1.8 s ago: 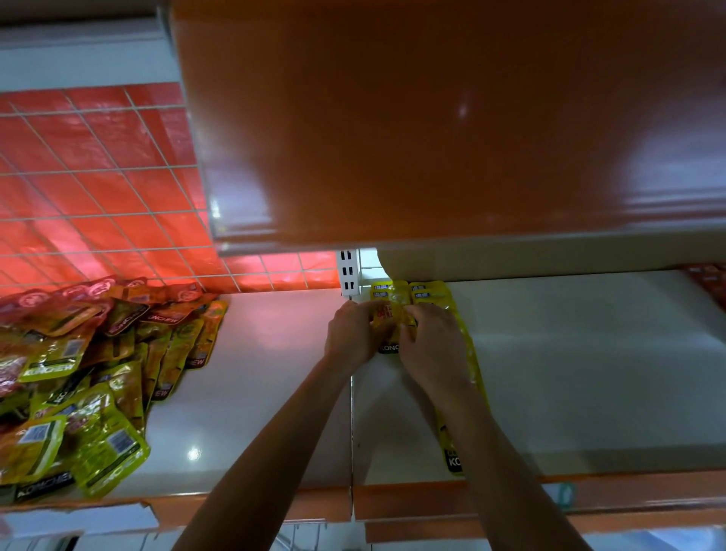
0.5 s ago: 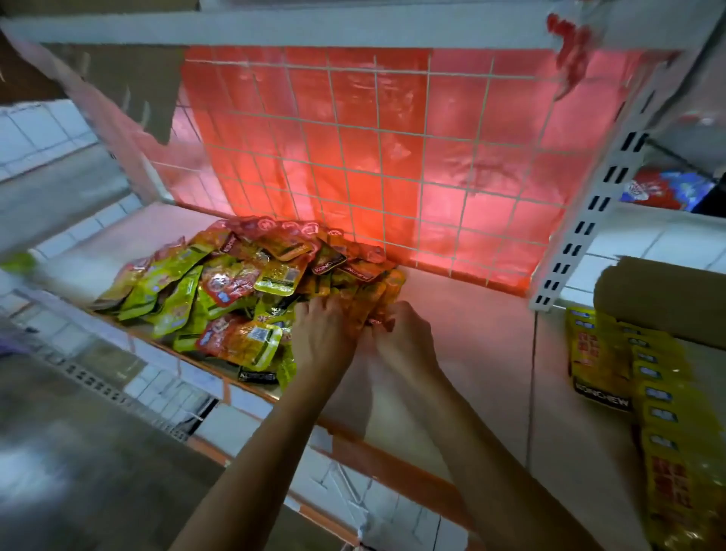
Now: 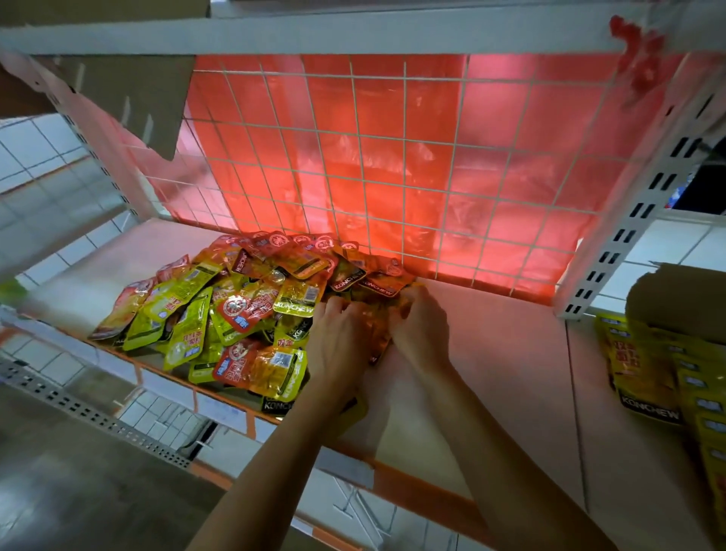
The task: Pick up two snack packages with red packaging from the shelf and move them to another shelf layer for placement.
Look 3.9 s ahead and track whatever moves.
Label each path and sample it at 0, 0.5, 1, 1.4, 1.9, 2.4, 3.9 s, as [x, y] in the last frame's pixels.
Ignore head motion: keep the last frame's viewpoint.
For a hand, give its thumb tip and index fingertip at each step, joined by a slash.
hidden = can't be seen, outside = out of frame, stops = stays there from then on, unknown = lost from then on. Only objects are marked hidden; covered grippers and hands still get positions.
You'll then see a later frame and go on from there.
red snack packet: hidden hidden [282, 257] [278, 260] [291, 262] [313, 289] outside
red snack packet: hidden hidden hidden hidden [384, 275] [365, 276] outside
left hand: [359, 316]/[362, 306] [313, 253]/[294, 239] [291, 241]/[252, 243] [267, 244]/[262, 235] [281, 230]/[266, 222] [303, 245]/[295, 241] outside
right hand: [395, 309]/[399, 296] [350, 259]/[359, 241] [293, 257]/[306, 242] [276, 307]/[300, 241] [313, 284]/[321, 265] [352, 279]/[378, 276] outside

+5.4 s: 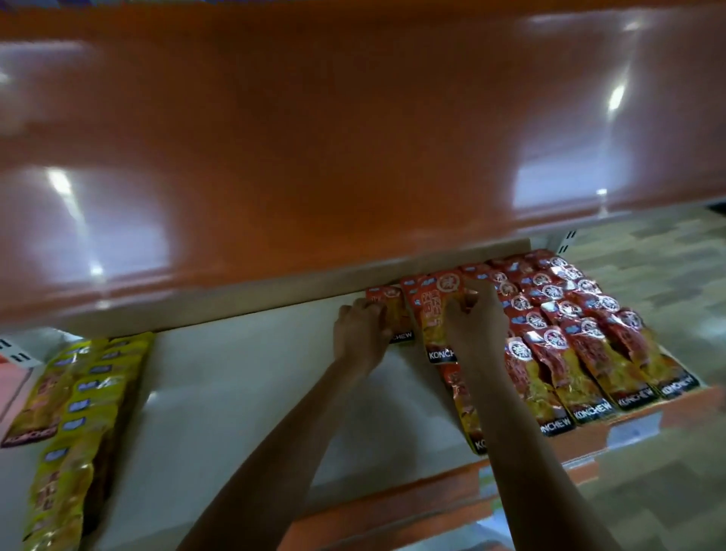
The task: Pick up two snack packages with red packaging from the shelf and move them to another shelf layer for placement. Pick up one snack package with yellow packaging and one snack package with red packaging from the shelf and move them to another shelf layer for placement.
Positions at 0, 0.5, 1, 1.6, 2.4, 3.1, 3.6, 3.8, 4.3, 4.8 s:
red snack packet: [391, 315] [394, 312] [378, 294] [387, 301] stops
red snack packet: [437, 318] [412, 321] [391, 324] stops
left hand: [387, 320]/[382, 307] [384, 302]/[377, 291] [382, 315]/[358, 291] [396, 316]/[377, 299] [310, 347]/[290, 323] outside outside outside outside outside

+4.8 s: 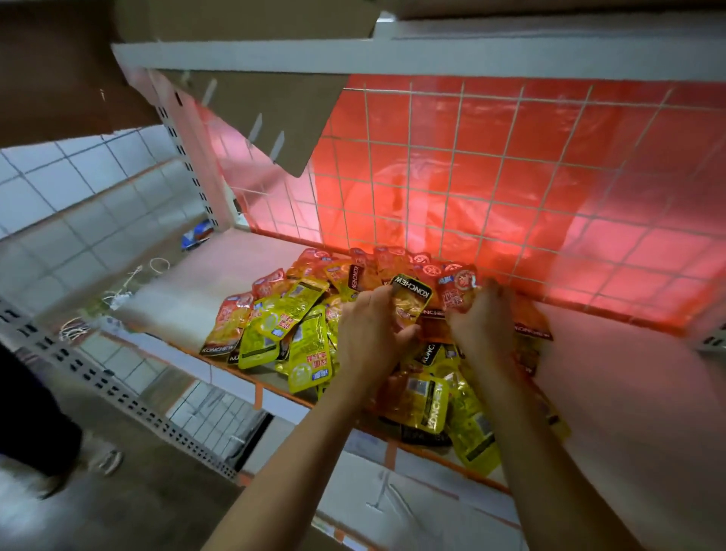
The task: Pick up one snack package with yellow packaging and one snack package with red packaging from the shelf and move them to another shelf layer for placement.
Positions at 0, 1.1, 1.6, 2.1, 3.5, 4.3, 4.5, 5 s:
red snack packet with yellow end: [405, 302] [725, 469] outside outside outside outside outside outside
red snack packet: [457, 291] outside hidden hidden hidden hidden hidden hidden
left hand: [419, 322]/[401, 288] outside outside outside outside outside outside outside
right hand: [447, 306]/[478, 281] outside outside unknown

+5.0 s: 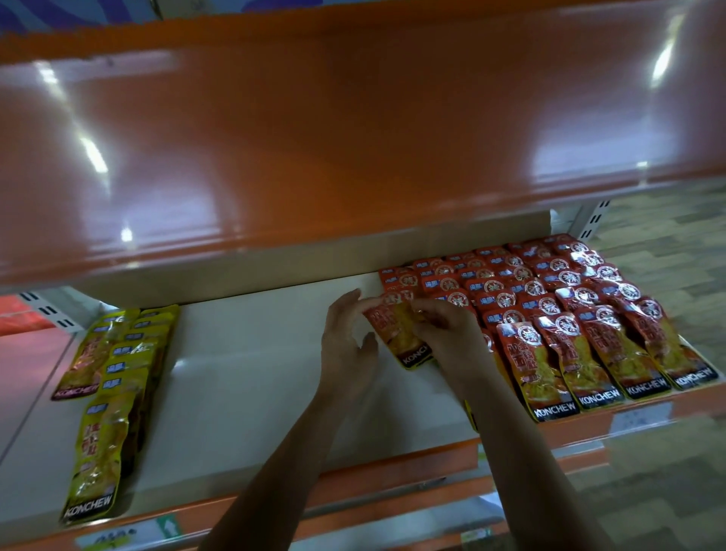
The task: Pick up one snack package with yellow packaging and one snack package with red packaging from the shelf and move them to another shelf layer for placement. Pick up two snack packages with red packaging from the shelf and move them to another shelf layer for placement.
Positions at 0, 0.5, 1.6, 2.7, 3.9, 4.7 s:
red snack packet with yellow end: [399, 329] [407, 326] [415, 319] [412, 317] hidden hidden
left hand: [368, 336]/[382, 301] [380, 303]/[367, 292] [391, 289]/[381, 289] [390, 299]/[378, 295] outside outside
right hand: [413, 325]/[404, 301] [407, 335]/[422, 318] [405, 347]/[411, 311] [398, 343]/[399, 309] outside outside

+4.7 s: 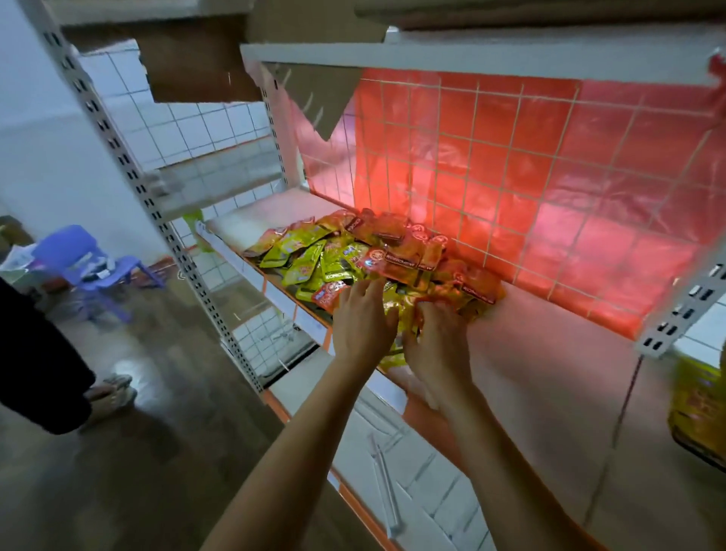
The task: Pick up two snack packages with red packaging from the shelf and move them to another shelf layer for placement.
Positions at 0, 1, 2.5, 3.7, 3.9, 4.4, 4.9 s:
red snack packet: hidden [361, 217] [602, 398] outside outside hidden outside
red snack packet: hidden [391, 224] [672, 471] hidden hidden hidden hidden
left hand: [395, 306]/[382, 276] [369, 218]/[360, 217] [583, 405]/[600, 398] outside outside unknown
right hand: [408, 326]/[416, 309] [376, 219]/[410, 225] [679, 467]/[656, 470] unknown

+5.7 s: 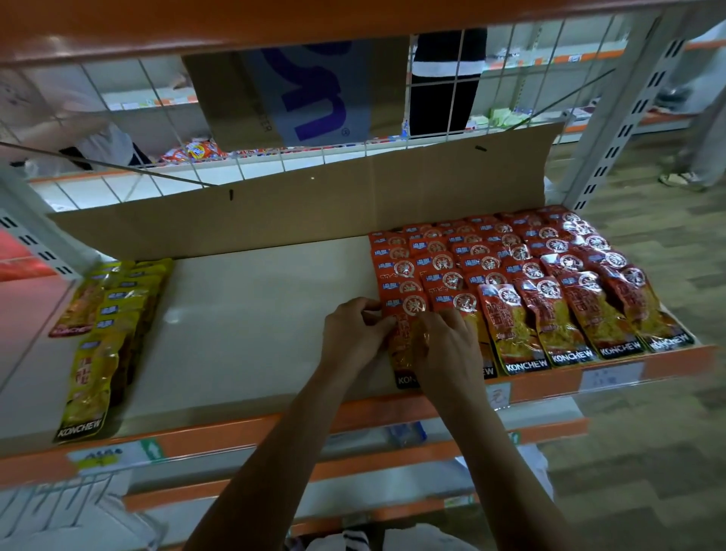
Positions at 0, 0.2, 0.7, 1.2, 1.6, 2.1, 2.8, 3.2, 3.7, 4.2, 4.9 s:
red snack packet: hidden hidden hidden hidden hidden outside outside outside outside outside [22, 450]
red snack packet: hidden hidden hidden hidden hidden hidden outside outside outside outside [51, 499]
left hand: [396, 313]/[380, 302] [394, 310]/[375, 299] [317, 331]/[317, 318] [78, 409]/[72, 390] outside outside outside outside outside outside outside/[4, 436]
right hand: [418, 331]/[419, 307] [416, 335]/[416, 307] [336, 344]/[328, 328] [104, 420]/[98, 399] outside outside outside outside outside outside [65, 509]/[37, 498]

